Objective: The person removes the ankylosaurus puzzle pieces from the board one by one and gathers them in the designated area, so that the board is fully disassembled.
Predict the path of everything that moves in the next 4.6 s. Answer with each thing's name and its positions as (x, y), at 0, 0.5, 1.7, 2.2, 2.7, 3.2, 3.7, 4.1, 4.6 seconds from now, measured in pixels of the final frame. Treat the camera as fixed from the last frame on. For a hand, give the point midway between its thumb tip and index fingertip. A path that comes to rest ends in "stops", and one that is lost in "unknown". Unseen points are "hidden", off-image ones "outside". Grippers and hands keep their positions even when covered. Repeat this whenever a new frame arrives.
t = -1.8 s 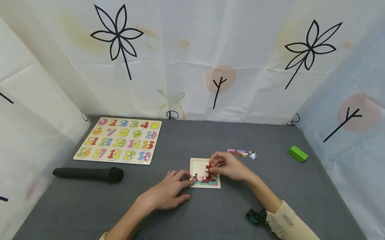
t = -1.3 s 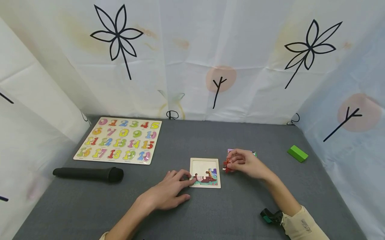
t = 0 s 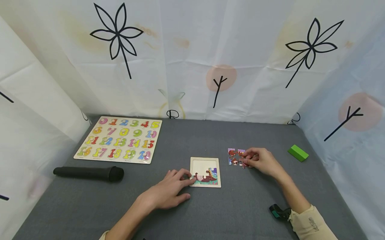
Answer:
purple and blue dinosaur tail puzzle piece: (212, 172) (212, 172) (212, 172) (212, 172) (213, 171) (215, 172) (216, 168) (231, 164) (251, 163)
right hand: (243, 159) (241, 160) (213, 172) (209, 174) (210, 174) (212, 177) (213, 170) (227, 168) (248, 164)

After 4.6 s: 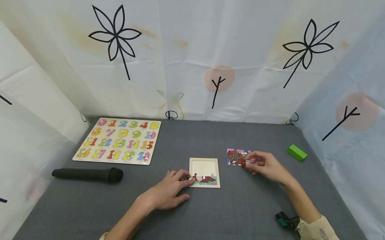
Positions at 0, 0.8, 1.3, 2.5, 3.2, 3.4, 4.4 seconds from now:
left hand: (191, 190) (191, 190) (192, 190) (199, 203) (204, 212) stops
right hand: (247, 164) (251, 163) (246, 161) (210, 170) (195, 176) (194, 179) (196, 176)

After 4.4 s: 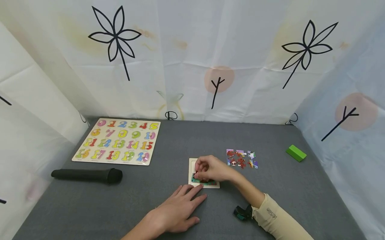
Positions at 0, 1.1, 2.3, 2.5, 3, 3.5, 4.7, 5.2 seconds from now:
teal corner puzzle piece with dinosaur front legs: (196, 178) (228, 173) (233, 172) stops
right hand: (195, 176) (227, 172) (231, 170) (229, 171) (217, 174) (206, 175) (201, 182) (203, 178)

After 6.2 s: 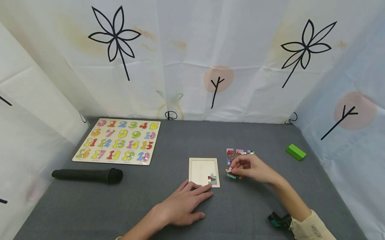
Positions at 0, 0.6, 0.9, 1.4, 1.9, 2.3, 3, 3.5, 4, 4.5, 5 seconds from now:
teal edge puzzle piece with dinosaur belly: (232, 174) (243, 171) (245, 172) (245, 172) hidden hidden (246, 171) stops
teal corner puzzle piece with dinosaur hind leg: (212, 179) (212, 179) (212, 179) (212, 179) (212, 179) (212, 179) (210, 179) (211, 179) (216, 177) (235, 173) (255, 175)
left hand: (208, 207) (208, 206) (208, 206) (209, 206) (208, 206) (208, 206) (197, 191) (191, 183) stops
right hand: (232, 172) (244, 170) (244, 171) (242, 171) (233, 173) (218, 178) (210, 180) (210, 180) (216, 176) (237, 171) (256, 172)

